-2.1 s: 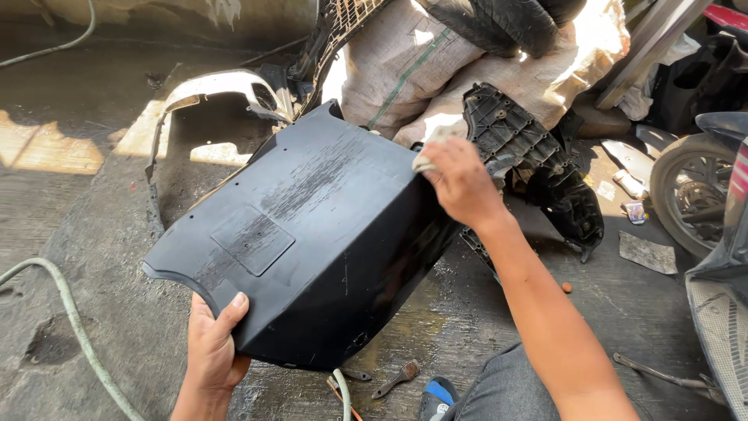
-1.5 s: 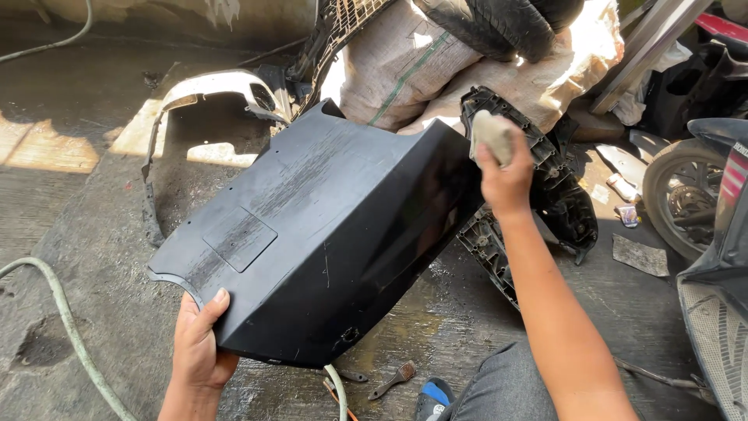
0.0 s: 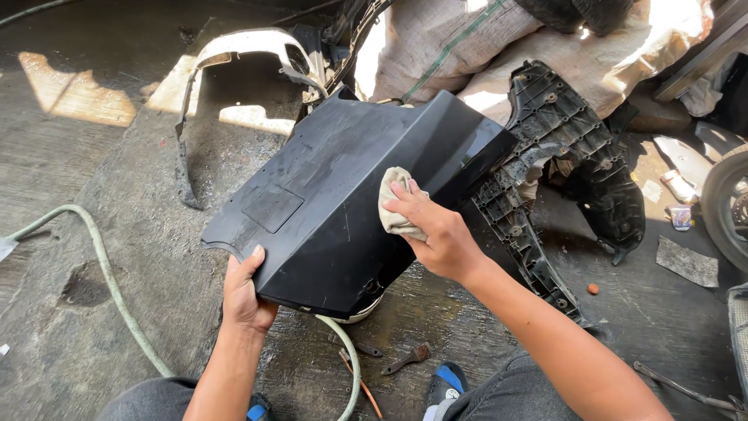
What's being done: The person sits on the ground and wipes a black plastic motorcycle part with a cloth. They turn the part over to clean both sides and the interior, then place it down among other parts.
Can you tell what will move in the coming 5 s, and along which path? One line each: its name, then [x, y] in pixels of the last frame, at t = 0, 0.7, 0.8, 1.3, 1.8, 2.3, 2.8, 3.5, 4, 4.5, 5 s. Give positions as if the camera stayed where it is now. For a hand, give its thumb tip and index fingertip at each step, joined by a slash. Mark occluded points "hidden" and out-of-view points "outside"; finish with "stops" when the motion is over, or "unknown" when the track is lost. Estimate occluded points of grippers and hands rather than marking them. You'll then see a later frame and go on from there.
black plastic motorcycle panel: [351, 208] [357, 191] [357, 190] [361, 191] [370, 193] [374, 178] [363, 182] [324, 210] [333, 202] [340, 196] [322, 206]
beige wiping cloth: [399, 203] [360, 255] [353, 268] [323, 346] [376, 279] [451, 209] [402, 234] [519, 125] [482, 141] [446, 174] [423, 179]
left hand: [259, 251]/[250, 247] [265, 243]/[257, 239] [265, 243]/[258, 238] [271, 250]/[267, 231] [268, 245]/[261, 245] [259, 240]/[257, 239] [244, 248]/[252, 248] [209, 264]/[219, 257] [223, 258]/[232, 259] [229, 254]/[238, 251] [215, 257]/[227, 255]
right hand: [393, 229]/[382, 202] [370, 276]/[343, 263] [369, 289]/[334, 278] [335, 378]/[317, 376] [398, 299]/[373, 299] [465, 223]/[441, 221] [400, 260]/[390, 237] [511, 133]/[521, 108] [476, 160]/[481, 131] [442, 200]/[441, 165] [448, 176]/[433, 150]

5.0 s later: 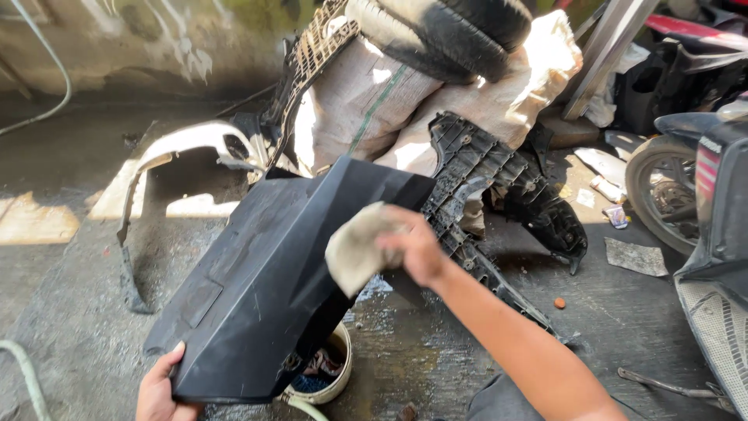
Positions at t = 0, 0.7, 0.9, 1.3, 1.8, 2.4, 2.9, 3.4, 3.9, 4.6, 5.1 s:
black plastic motorcycle panel: [286, 278] [291, 279] [294, 275] [290, 275] [289, 281] [291, 265] [319, 249] [322, 243] [314, 245] [313, 258] [290, 286]
beige wiping cloth: [359, 247] [409, 191] [384, 207] [359, 243] [387, 199] [440, 180] [365, 246] [323, 301] [330, 284] [411, 154] [356, 191]
left hand: [177, 351]/[191, 346] [184, 346]/[197, 343] [186, 341]/[197, 339] [180, 342]/[191, 341] [179, 340]/[192, 337] [180, 329]/[195, 321] [214, 316]/[222, 315] [221, 315]/[218, 319] [219, 320]/[214, 317] [237, 332]/[232, 324] [274, 306]/[229, 287]
right hand: [381, 241]/[364, 219] [411, 207]/[405, 185] [388, 230]/[378, 207] [376, 233]/[360, 217] [386, 219]/[381, 202] [440, 184]/[445, 169] [362, 271]/[350, 244] [331, 325]/[305, 309] [352, 256]/[334, 259] [413, 143]/[423, 134] [365, 192]/[368, 174]

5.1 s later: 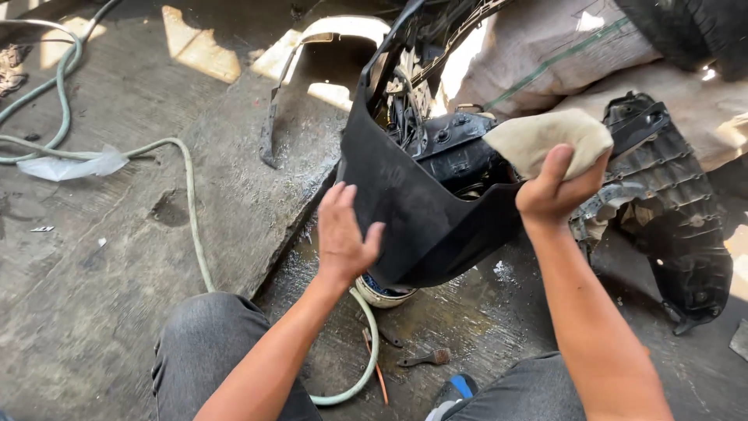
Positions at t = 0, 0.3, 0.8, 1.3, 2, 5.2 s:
black plastic motorcycle panel: [415, 210] [411, 206] [404, 204] [405, 201] [401, 197] [482, 160]
beige wiping cloth: [549, 143] [520, 163] [714, 113] [585, 175] [605, 152] [656, 185]
left hand: [378, 222]/[350, 185] [446, 245]/[452, 198] [435, 251]/[438, 227] [436, 249]/[438, 227] [440, 241]/[443, 220] [336, 214]/[335, 156]
right hand: [564, 148]/[571, 129] [531, 174]/[546, 159] [690, 140]/[747, 90] [594, 211]/[584, 161] [590, 186]/[601, 137] [670, 208]/[653, 184]

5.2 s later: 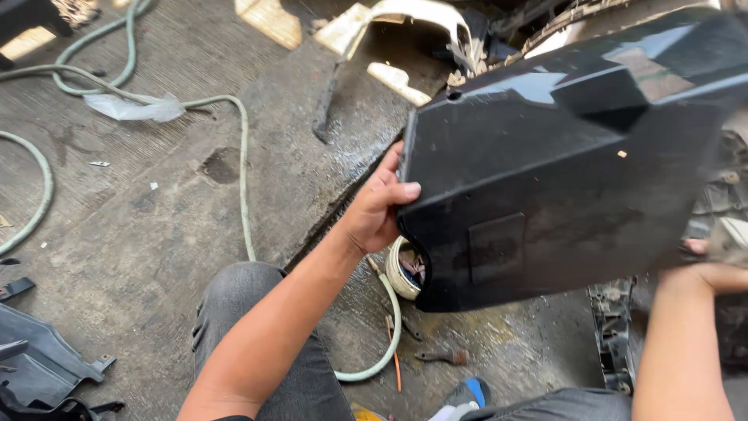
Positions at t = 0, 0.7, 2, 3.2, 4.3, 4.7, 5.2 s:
black plastic motorcycle panel: [555, 175] [533, 197] [529, 169] [524, 168] [527, 185] [537, 192] [546, 201]
beige wiping cloth: [729, 240] [554, 174] [440, 204] [493, 182] [530, 212] [469, 234] [477, 219]
left hand: [415, 199]/[421, 141] [433, 220]/[447, 176] [436, 231]/[433, 227] [433, 226]/[425, 223] [434, 175]/[438, 178] [432, 178]/[435, 182] [442, 188]/[444, 194]
right hand: [741, 267]/[725, 238] [552, 180]/[562, 154] [439, 231]/[412, 210] [490, 199]/[482, 172] [509, 219]/[535, 193] [448, 250]/[453, 223] [463, 236]/[444, 220]

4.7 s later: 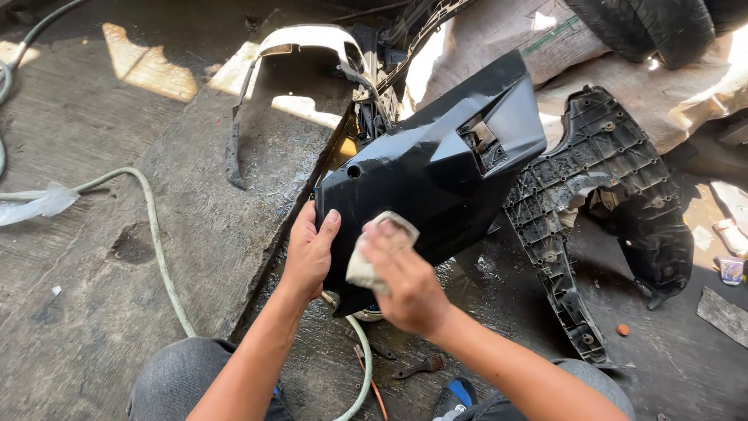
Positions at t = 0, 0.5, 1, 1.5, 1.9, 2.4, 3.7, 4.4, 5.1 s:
black plastic motorcycle panel: [430, 187] [438, 193] [439, 198] [425, 203] [447, 212] [428, 205] [468, 223] [444, 239] [432, 240]
beige wiping cloth: [379, 249] [377, 235] [413, 223] [497, 188] [478, 186] [442, 227] [363, 241] [475, 196] [435, 199]
left hand: [332, 206]/[337, 209] [342, 214]/[347, 218] [345, 221]/[350, 225] [335, 221]/[340, 225] [355, 237]/[356, 243] [341, 228]/[346, 235] [351, 260]/[353, 257] [347, 257]/[347, 258] [326, 263]/[331, 261]
right hand: [366, 271]/[359, 245] [370, 256]/[348, 247] [425, 231]/[398, 227] [503, 193]/[489, 180] [481, 204]/[469, 176] [450, 229]/[435, 202] [364, 258]/[352, 241] [488, 210]/[466, 190] [454, 214]/[424, 200]

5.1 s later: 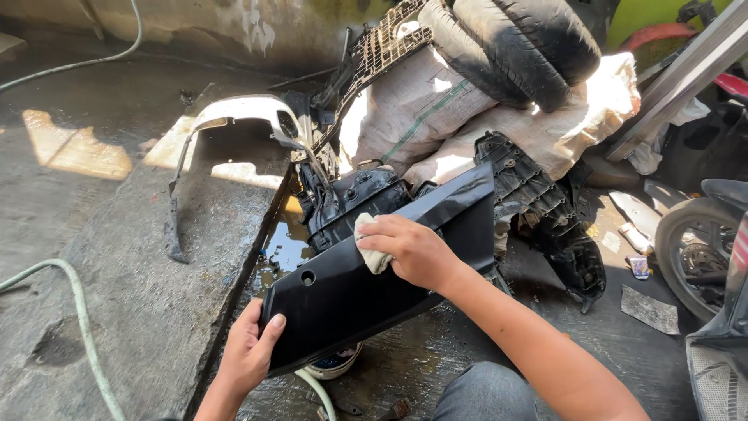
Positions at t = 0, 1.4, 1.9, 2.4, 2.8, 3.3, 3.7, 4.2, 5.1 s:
black plastic motorcycle panel: [380, 277] [359, 272] [355, 266] [363, 270] [354, 265] [355, 265] [359, 263] [371, 266] [386, 260]
beige wiping cloth: [372, 242] [473, 170] [503, 154] [457, 197] [449, 218] [454, 196] [445, 220] [468, 251] [476, 252]
left hand: [280, 320]/[285, 316] [258, 323]/[260, 312] [254, 320]/[254, 305] [264, 318]/[269, 310] [259, 313]/[264, 305] [262, 310]/[268, 306] [262, 310]/[267, 306] [270, 310]/[274, 308] [287, 308]/[289, 306]
right hand: [391, 253]/[361, 244] [490, 175]/[467, 162] [508, 165]/[501, 140] [461, 220]/[448, 189] [455, 223]/[448, 194] [457, 213]/[451, 186] [447, 243]/[429, 219] [497, 274]/[458, 262] [485, 272]/[464, 255]

